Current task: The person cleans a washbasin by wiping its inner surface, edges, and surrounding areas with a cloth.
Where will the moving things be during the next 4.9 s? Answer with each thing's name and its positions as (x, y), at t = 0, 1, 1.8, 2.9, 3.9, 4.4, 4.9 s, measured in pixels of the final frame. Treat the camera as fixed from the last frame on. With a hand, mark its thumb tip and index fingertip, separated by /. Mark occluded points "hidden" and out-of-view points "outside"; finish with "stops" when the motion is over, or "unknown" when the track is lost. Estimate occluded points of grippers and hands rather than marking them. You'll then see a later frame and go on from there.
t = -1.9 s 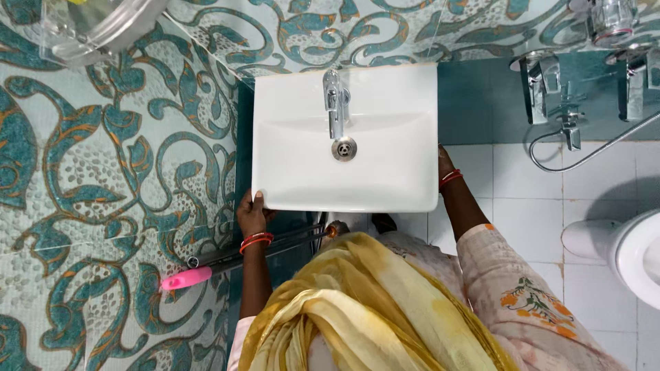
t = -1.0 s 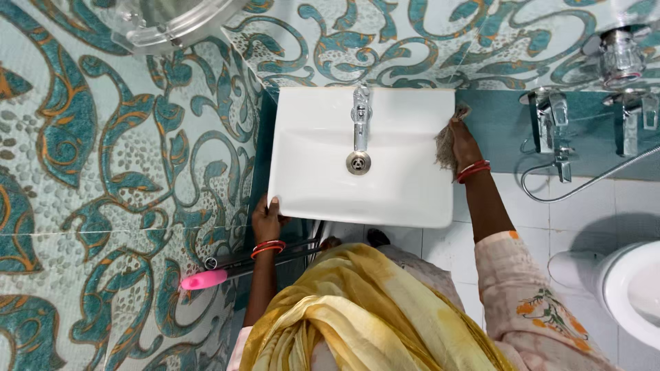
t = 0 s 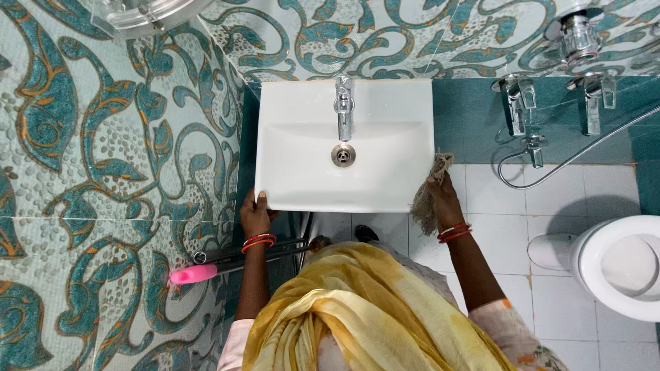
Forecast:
frayed beige cleaning cloth: (428, 196) (403, 101) (306, 118) (288, 146) (298, 166) (347, 186) (326, 186)
left hand: (263, 190)/(263, 184) (256, 192)/(257, 186) (255, 193)/(257, 187) (256, 192)/(256, 185) (253, 194)/(253, 188) (253, 197)/(255, 190) (255, 208)/(254, 202)
right hand: (431, 177)/(433, 169) (391, 130)/(394, 98) (302, 147)/(297, 114) (291, 172)/(274, 144) (286, 194)/(287, 162) (352, 204)/(341, 187) (325, 205)/(318, 189)

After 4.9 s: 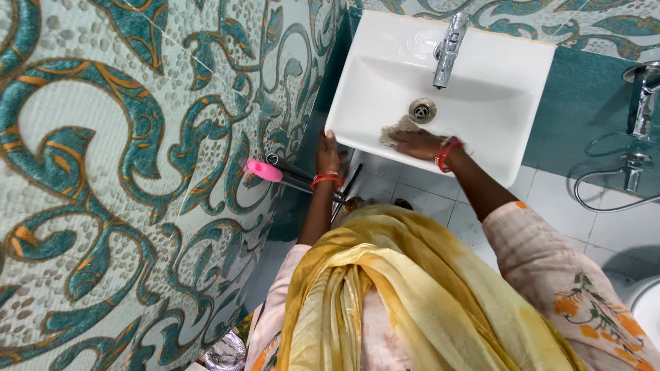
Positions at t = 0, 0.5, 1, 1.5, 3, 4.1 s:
frayed beige cleaning cloth: (402, 133) (385, 141) (471, 145) (359, 129) (453, 137) (436, 105)
left hand: (331, 131)/(328, 129) (334, 162)/(338, 162) (338, 169)/(343, 169) (330, 173)/(333, 170) (347, 175)/(352, 174) (341, 178)/(345, 176)
right hand: (397, 150)/(391, 135) (377, 157)/(364, 133) (439, 157)/(436, 146) (345, 158)/(336, 126) (426, 143)/(432, 141) (408, 121)/(413, 101)

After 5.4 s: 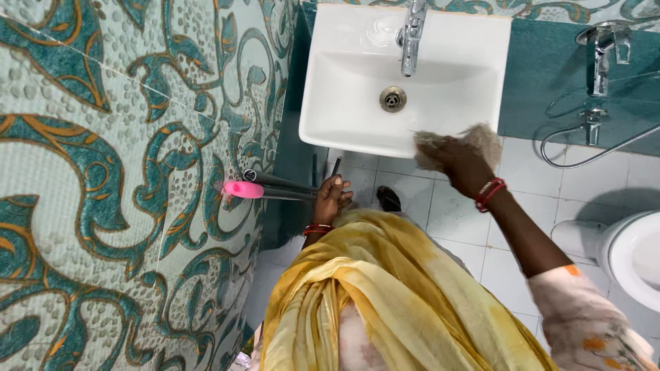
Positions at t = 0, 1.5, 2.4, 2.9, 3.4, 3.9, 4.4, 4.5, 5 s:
frayed beige cleaning cloth: (464, 146) (485, 160) (353, 126) (474, 133) (353, 122) (492, 112) (398, 98) (374, 92) (449, 95)
left hand: (338, 181)/(341, 177) (320, 170)/(322, 162) (316, 136)/(304, 127) (341, 119)/(313, 99) (338, 119)/(309, 97) (361, 139)/(320, 101) (363, 146)/(323, 100) stops
right hand: (444, 163)/(419, 143) (476, 186)/(460, 170) (340, 143)/(332, 119) (456, 151)/(455, 139) (342, 135)/(334, 130) (467, 131)/(470, 112) (370, 115)/(363, 86) (352, 118)/(345, 82) (433, 114)/(435, 86)

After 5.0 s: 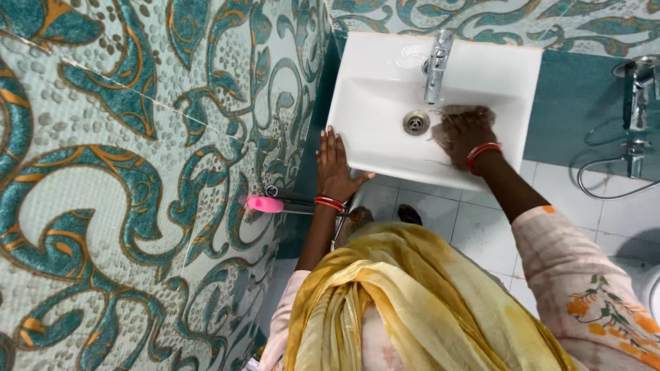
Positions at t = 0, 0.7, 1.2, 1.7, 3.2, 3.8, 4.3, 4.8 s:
frayed beige cleaning cloth: (461, 126) (365, 111) (460, 125) (448, 138) (368, 74) (505, 110) (416, 82) (378, 68)
left hand: (376, 176)/(336, 133) (350, 143)/(329, 115) (348, 145)/(329, 117) (353, 137)/(341, 113) (348, 131)/(338, 106) (353, 137)/(339, 109) (357, 133)/(331, 104) (353, 131)/(331, 102)
right hand: (445, 144)/(448, 117) (355, 140)/(352, 101) (444, 146)/(442, 118) (435, 160)/(425, 135) (368, 100)/(356, 81) (500, 135)/(492, 127) (407, 111)/(397, 90) (370, 93)/(356, 69)

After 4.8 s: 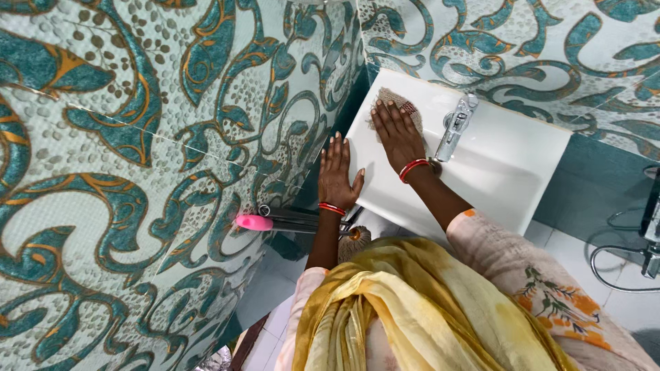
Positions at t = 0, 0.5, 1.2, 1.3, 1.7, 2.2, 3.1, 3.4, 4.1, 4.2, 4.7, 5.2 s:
frayed beige cleaning cloth: (397, 111) (489, 150) (495, 134) (518, 146) (514, 198) (517, 163) (478, 267) (502, 226) (514, 200) (510, 214) (489, 241) (400, 217)
left hand: (362, 169)/(344, 138) (355, 167)/(342, 139) (350, 159)/(345, 140) stops
right hand: (385, 134)/(374, 109) (486, 174)/(477, 144) (484, 153)/(487, 117) (504, 160)/(512, 122) (508, 211)/(533, 179) (537, 146)/(530, 143) (500, 246)/(476, 234) (518, 204)/(526, 200) (524, 179)/(523, 195) (514, 195)/(517, 208) (463, 250)/(487, 237) (371, 216)/(374, 197)

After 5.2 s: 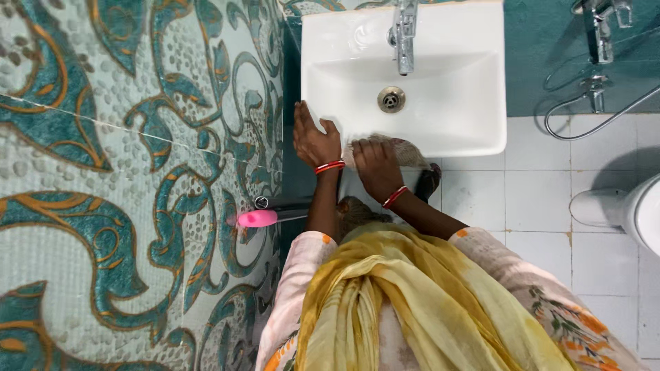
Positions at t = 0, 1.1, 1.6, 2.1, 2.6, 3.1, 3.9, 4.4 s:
frayed beige cleaning cloth: (390, 151) (409, 148) (365, 143) (473, 140) (349, 148) (493, 113) (380, 114) (474, 90)
left hand: (318, 116)/(299, 98) (324, 114)/(309, 98) (317, 113)/(306, 99) (317, 114)/(304, 99) (308, 107)/(304, 91) (313, 110)/(305, 96) (314, 106)/(301, 95) (316, 104)/(301, 95)
right hand: (361, 163)/(357, 142) (378, 163)/(377, 142) (341, 164)/(339, 142) (463, 170)/(454, 139) (342, 149)/(349, 153) (465, 123)/(462, 98) (366, 124)/(363, 94) (463, 107)/(471, 76)

